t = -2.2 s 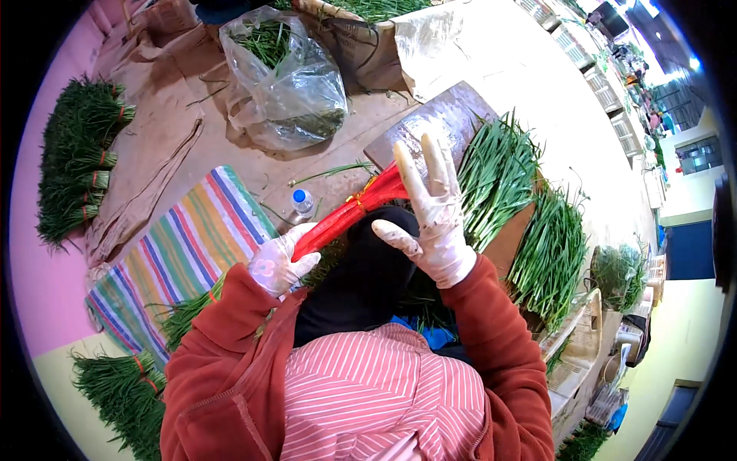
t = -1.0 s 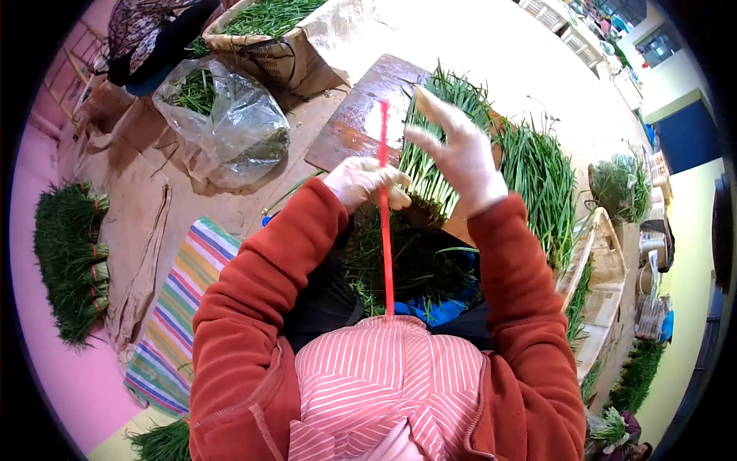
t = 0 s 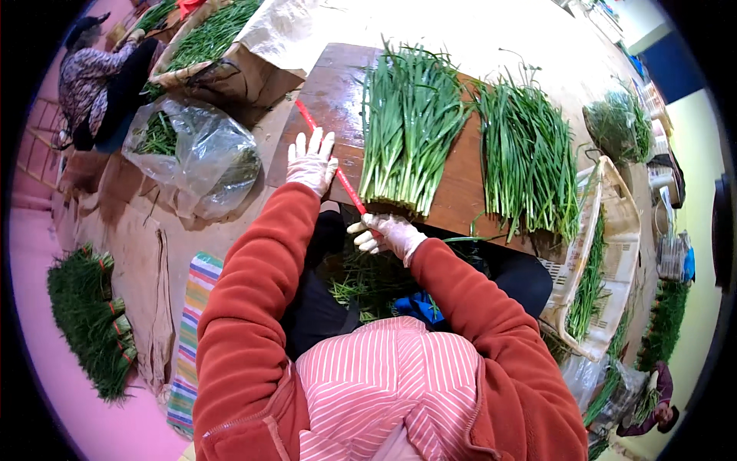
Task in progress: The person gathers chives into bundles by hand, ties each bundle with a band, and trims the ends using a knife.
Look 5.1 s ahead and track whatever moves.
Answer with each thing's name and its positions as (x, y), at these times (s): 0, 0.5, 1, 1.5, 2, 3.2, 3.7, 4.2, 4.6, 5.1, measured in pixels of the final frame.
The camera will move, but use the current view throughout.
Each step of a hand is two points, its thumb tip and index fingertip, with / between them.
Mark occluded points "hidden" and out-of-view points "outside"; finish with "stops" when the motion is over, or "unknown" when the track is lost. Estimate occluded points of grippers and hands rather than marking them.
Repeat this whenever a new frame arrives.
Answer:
single red tie band: (341, 176) (350, 171) (370, 181) stops
bundle of chives: (407, 130) (407, 130) (413, 130) (428, 129) (430, 182) (417, 77) (372, 116) (379, 129) stops
left hand: (334, 161)/(330, 134) (327, 154)/(323, 130) (387, 118)/(364, 133) (416, 118)/(406, 143) (420, 184)/(436, 200) (409, 134)/(420, 100) (354, 126)/(358, 123) (364, 134)/(367, 134) (335, 172)/(337, 105) (335, 169)/(338, 107)
right hand: (365, 214)/(353, 232) (402, 230)/(393, 244) (428, 129)/(423, 141) (430, 129)/(415, 137) (431, 199)/(418, 188) (404, 125)/(394, 101) (335, 128)/(332, 131) (346, 138)/(346, 145) (348, 136)/(343, 145) (398, 201)/(378, 179)

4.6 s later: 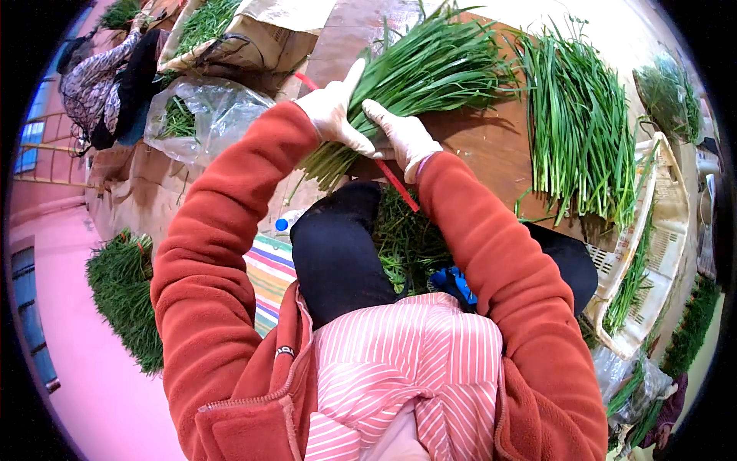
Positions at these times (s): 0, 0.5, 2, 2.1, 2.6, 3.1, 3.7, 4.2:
single red tie band: (387, 173) (387, 173) (358, 176) (351, 174) (337, 131) (344, 142) (350, 137) (340, 141)
bundle of chives: (401, 90) (404, 95) (412, 110) (413, 106) (414, 106) (401, 112) (391, 111) (394, 112)
left hand: (357, 142)/(352, 66) (357, 138)/(354, 67) (380, 172)/(383, 94) (380, 173)/(380, 91) (380, 167)/(395, 132) (335, 87)/(355, 105) (337, 101)/(335, 100) (345, 100)/(349, 100)
right hand: (366, 101)/(364, 111) (431, 174)/(407, 148) (383, 171)/(379, 165) (375, 166)/(376, 160) (364, 138)/(352, 119) (364, 134)/(360, 126) (364, 136)/(353, 127) (362, 138)/(355, 129)

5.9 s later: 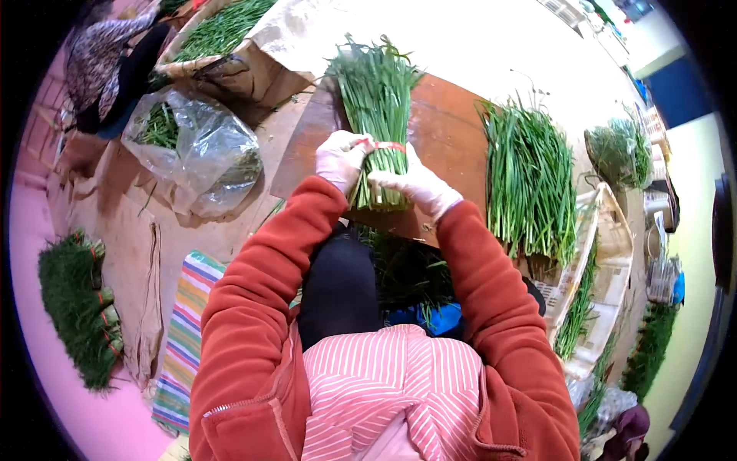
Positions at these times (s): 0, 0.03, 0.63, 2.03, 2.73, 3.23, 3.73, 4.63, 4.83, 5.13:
single red tie band: (386, 145) (391, 148) (406, 157) (404, 152) (251, 72) (244, 114) (342, 197) (409, 180) (399, 168) (367, 125)
bundle of chives: (378, 121) (383, 121) (364, 141) (366, 127) (288, 77) (242, 143) (363, 209) (415, 193) (407, 180) (386, 147)
single chive leaf: hidden hidden hidden hidden hidden hidden hidden (523, 7) (630, 29) hidden
left hand: (359, 142)/(354, 136) (372, 145)/(368, 138) (413, 160)/(417, 155) (408, 156)/(411, 151) (191, 56)/(227, 26) (181, 101)/(211, 59) (265, 112)/(323, 73) (352, 101)/(379, 91) (337, 106)/(361, 96) (317, 94)/(342, 81)
right hand: (376, 174)/(393, 141) (379, 179)/(397, 142) (420, 210)/(430, 143) (390, 189)/(424, 153) (455, 138)/(479, 80) (317, 133)/(278, 74) (300, 184)/(275, 164) unknown

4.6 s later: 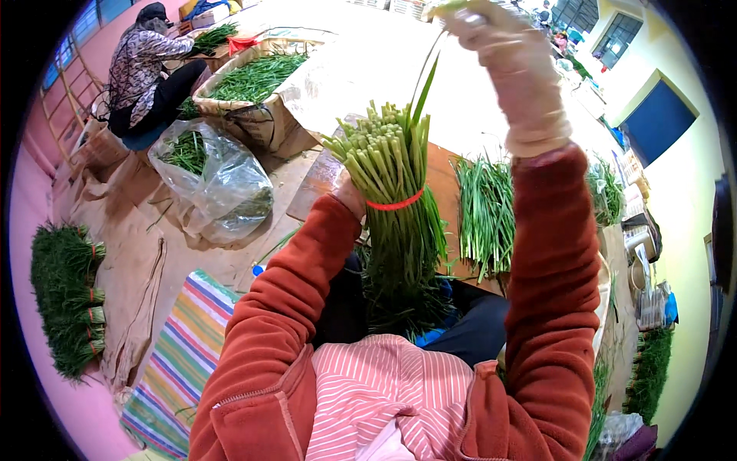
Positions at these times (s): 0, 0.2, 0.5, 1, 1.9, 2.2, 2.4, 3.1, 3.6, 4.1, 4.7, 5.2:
single red tie band: (395, 204) (388, 197) (367, 165) (368, 139) (387, 171) (390, 181) (395, 186) (396, 186) (401, 193) (383, 190) (384, 197) (371, 163)
bundle of chives: (400, 213) (394, 206) (380, 182) (369, 129) (399, 211) (403, 214) (403, 220) (401, 219) (404, 220) (393, 212) (391, 216) (371, 148)
single chive leaf: (427, 81) (511, 70) hidden hidden hidden hidden hidden hidden hidden hidden hidden hidden
left hand: (359, 145)/(377, 140) (348, 149)/(364, 145) (335, 139)/(353, 133) (346, 81)/(359, 80) (392, 167)/(407, 170) (397, 175)/(413, 179) (399, 178)/(413, 183) (394, 173)/(408, 176) (387, 176)/(400, 179) (395, 162)/(411, 167) (379, 164)/(393, 168) (351, 99)/(366, 102)
right hand: (455, 29)/(448, 14) (630, 60)/(625, 36) (547, 163)/(558, 141) (396, 176)/(421, 135) (393, 193)/(423, 152) (400, 180)/(403, 162) (405, 189)/(411, 173) (399, 193)/(400, 172) (399, 196)/(406, 185) (405, 183)/(402, 156) (406, 192)/(403, 172) (465, 168)/(468, 150)

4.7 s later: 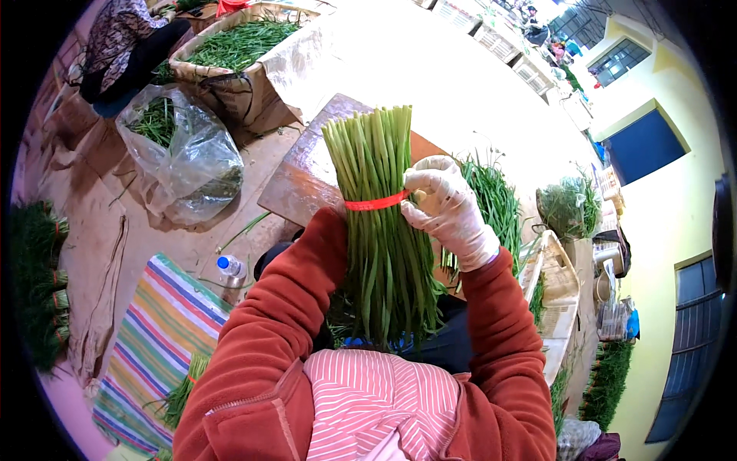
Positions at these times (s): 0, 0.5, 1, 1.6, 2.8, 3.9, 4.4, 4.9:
single red tie band: (377, 203) (370, 166) (371, 192) (374, 186) (373, 177) (378, 182) (377, 180) (384, 189)
bundle of chives: (382, 225) (372, 147) (338, 184) (338, 169) (346, 169) (360, 176) (357, 172) (347, 162)
left hand: (371, 160)/(386, 166) (358, 85)/(374, 90) (376, 179)/(377, 175) (378, 183)/(384, 173) (379, 181)/(383, 180) (384, 187)/(390, 184) (382, 187)/(388, 183) (390, 187)/(394, 180)
right hand: (407, 205)/(408, 182) (473, 184)/(479, 163) (436, 222)/(447, 201) (368, 218)/(395, 183) (412, 183)/(421, 172) (429, 209)/(431, 197) (419, 207)/(421, 192) (373, 214)/(399, 182)

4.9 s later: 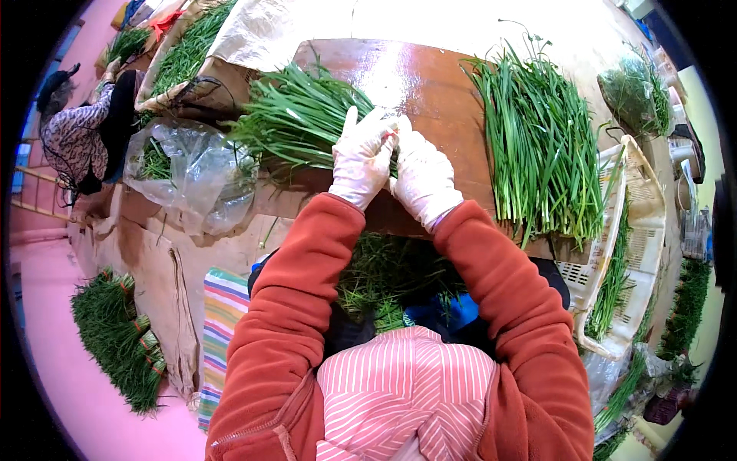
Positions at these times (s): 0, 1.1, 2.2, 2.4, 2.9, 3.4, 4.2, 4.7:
single red tie band: (389, 138) (397, 123) (393, 133) (396, 130) (394, 133) (388, 138) (375, 132) (382, 154)
left hand: (394, 136)/(397, 123) (391, 132)/(389, 116) (393, 136)/(394, 119) (394, 135)/(393, 117) (386, 141)/(389, 127) (384, 144)/(387, 134) (379, 130)/(380, 123) (388, 138)/(379, 127)
right hand: (387, 174)/(408, 121) (397, 114)/(401, 118) (395, 126)/(396, 128) (397, 123)/(399, 124) (398, 120)/(402, 121) (398, 121)/(400, 122) (385, 145)/(388, 145) (378, 131)/(385, 127)

